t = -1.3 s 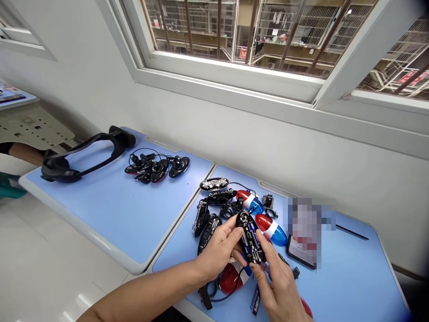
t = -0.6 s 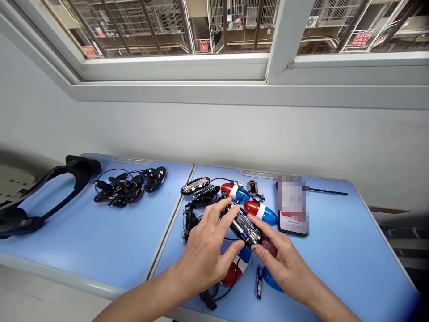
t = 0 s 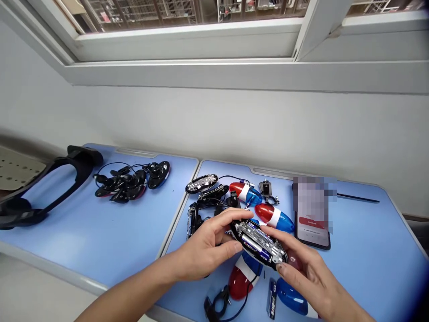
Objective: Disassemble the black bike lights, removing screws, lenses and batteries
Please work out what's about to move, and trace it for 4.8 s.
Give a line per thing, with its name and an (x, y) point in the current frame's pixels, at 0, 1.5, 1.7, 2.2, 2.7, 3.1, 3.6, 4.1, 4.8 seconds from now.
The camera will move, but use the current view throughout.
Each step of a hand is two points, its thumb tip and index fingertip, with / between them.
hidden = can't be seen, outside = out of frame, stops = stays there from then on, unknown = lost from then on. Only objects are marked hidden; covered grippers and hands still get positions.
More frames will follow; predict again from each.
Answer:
black bike light body with wired switch: (258, 243) (252, 238) (247, 239) (253, 237) (251, 238) (252, 233) (248, 238) (252, 233) (253, 235)
blue and silver AA battery: (255, 248) (259, 238) (253, 243) (258, 237) (256, 240) (258, 235) (254, 240) (257, 235) (258, 237)
left hand: (248, 244)/(259, 216) (242, 239)/(244, 232) (240, 243)/(243, 231) (243, 238)/(245, 230) (238, 251)/(247, 221) (243, 237)/(247, 228) (240, 249)/(245, 226) (243, 234)/(247, 228) (245, 254)/(249, 231)
right hand: (280, 258)/(265, 227) (264, 260)/(262, 246) (264, 259)/(264, 245) (262, 256)/(263, 244) (261, 255)/(263, 247) (262, 253)/(264, 240) stops

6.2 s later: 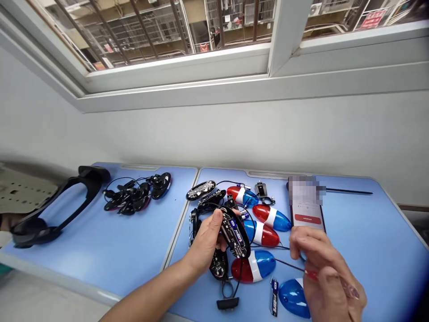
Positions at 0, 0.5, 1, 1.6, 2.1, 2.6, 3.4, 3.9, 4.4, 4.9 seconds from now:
small screwdriver with clear and red handle: (322, 278) (282, 287) (258, 278) (285, 272) (269, 291) (276, 286) (283, 282) (269, 286) (280, 283) (280, 280)
left hand: (221, 207)/(237, 220) (222, 207)/(235, 224) (224, 209)/(232, 225) (241, 225)/(239, 229) (243, 231)/(239, 221) (241, 225)/(233, 215) (236, 219)/(227, 219) (241, 225)/(231, 219) stops
right hand: (321, 263)/(292, 240) (300, 313)/(271, 283) (263, 309)/(252, 289) (273, 265)/(264, 272) (265, 308)/(255, 282) (274, 294)/(261, 272) (284, 283)/(268, 275) (267, 296)/(257, 281) (278, 285)/(265, 278) (271, 278)/(266, 282)

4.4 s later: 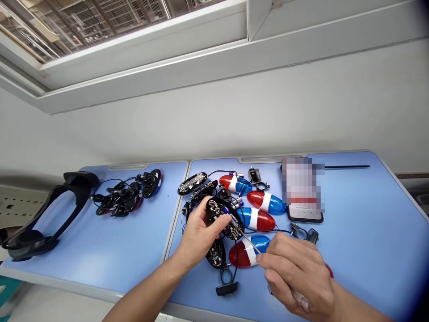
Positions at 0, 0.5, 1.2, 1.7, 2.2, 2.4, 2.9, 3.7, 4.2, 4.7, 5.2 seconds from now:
black bike light body with wired switch: (225, 219) (226, 222) (222, 221) (224, 220) (224, 217) (225, 216) (229, 219) (231, 222) (232, 218) (235, 213) (234, 219)
small screwdriver with clear and red handle: (273, 270) (274, 267) (254, 274) (282, 262) (269, 263) (272, 261) (268, 255) (280, 244) (278, 243) (281, 227) (277, 238)
blue and silver AA battery: (231, 218) (232, 222) (230, 216) hidden hidden hidden hidden (230, 227) (231, 224) (233, 221) hidden
left hand: (231, 212)/(223, 210) (232, 215)/(225, 212) (229, 211)/(219, 213) (230, 210)/(223, 212) (225, 203)/(226, 195) (221, 199)/(229, 200) (222, 200)/(231, 203) (222, 206)/(230, 205) (221, 204)/(229, 205) (223, 204)/(229, 202) (230, 210)/(235, 203)
right hand: (271, 273)/(258, 266) (264, 267)/(259, 269) (248, 279)/(244, 264) (280, 272)/(265, 260) (266, 269)/(256, 262) (266, 259)/(258, 253) (265, 258)/(257, 254) (276, 237)/(267, 248) (274, 232)/(266, 242) (281, 210)/(279, 224) (277, 228)/(266, 240)

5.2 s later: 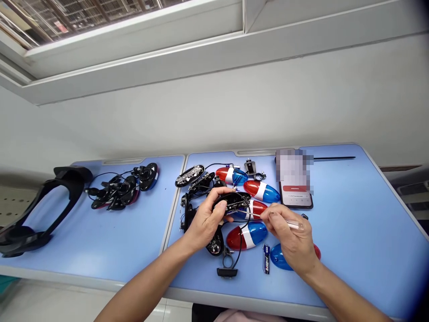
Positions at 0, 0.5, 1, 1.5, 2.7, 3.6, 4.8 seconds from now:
black bike light body with wired switch: (231, 205) (235, 203) (230, 197) (134, 211) hidden (146, 210) (146, 210)
small screwdriver with clear and red handle: (271, 220) (266, 229) (271, 223) (390, 190) (361, 207) (370, 209) (355, 203)
red, white and blue oval lens: (294, 256) (294, 256) (294, 256) (294, 256) (294, 256) (301, 264) (204, 178)
left hand: (228, 197)/(232, 192) (228, 198)/(233, 195) (223, 198)/(228, 186) (120, 218)/(141, 181) unknown
right hand: (271, 212)/(262, 223) (261, 225)/(251, 231) (279, 215)/(267, 227) outside/(387, 182) (348, 217)/(344, 199) (355, 218)/(347, 202) (345, 214)/(337, 200)

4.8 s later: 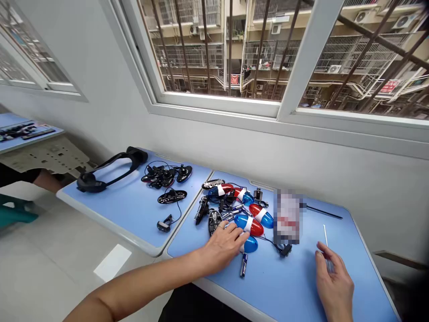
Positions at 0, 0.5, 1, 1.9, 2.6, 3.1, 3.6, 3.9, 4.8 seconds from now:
black bike light body with wired switch: (172, 197) (172, 197) (172, 197) (172, 197) (172, 197) (146, 184) (174, 229) outside (263, 297)
small screwdriver with clear and red handle: (327, 247) (323, 246) (324, 249) (221, 239) (239, 247) (254, 255) (305, 262) outside (331, 310)
red, white and blue oval lens: (243, 241) (225, 172) (220, 177) (211, 179) stops
left hand: (238, 249)/(250, 236) (223, 177)/(227, 169) (217, 178)/(221, 172) (211, 180)/(216, 174) (164, 200)/(166, 185) (148, 186)/(149, 177) (168, 251)/(197, 202) outside/(311, 281) (260, 304)/(260, 276)
right hand: (317, 252)/(316, 243) (317, 251)/(315, 245) (316, 252)/(314, 245) (231, 241)/(224, 245) unknown

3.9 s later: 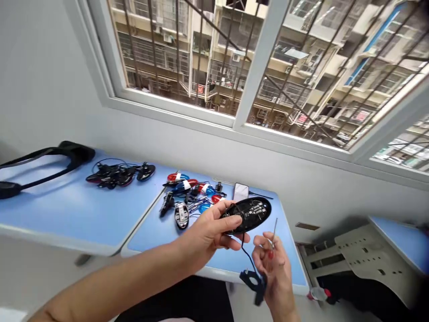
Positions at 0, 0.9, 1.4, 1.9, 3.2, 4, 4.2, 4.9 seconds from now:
black bike light body with wired switch: (246, 215) (221, 246) (209, 243) (210, 240) (211, 245) (210, 239) (213, 239) (216, 239)
small screwdriver with clear and red handle: (273, 240) (262, 246) (245, 236) (228, 219) (231, 251) (234, 242) (244, 240) (228, 251)
blue and silver AA battery: (200, 233) (200, 233) (200, 233) (196, 228) (219, 248) (222, 242) (231, 244) (220, 246)
left hand: (247, 216)/(242, 207) (219, 253)/(219, 238) (201, 253)/(209, 233) (181, 231)/(196, 227) (200, 247)/(211, 237) (206, 240)/(205, 235) (207, 234)/(204, 234) (212, 237)/(208, 238)
right hand: (278, 251)/(263, 236) (251, 246)/(250, 246) (246, 242)/(251, 229) (227, 221)/(222, 224) (226, 252)/(223, 252) (231, 244)/(229, 243) (236, 243)/(235, 244) (228, 252)/(223, 247)

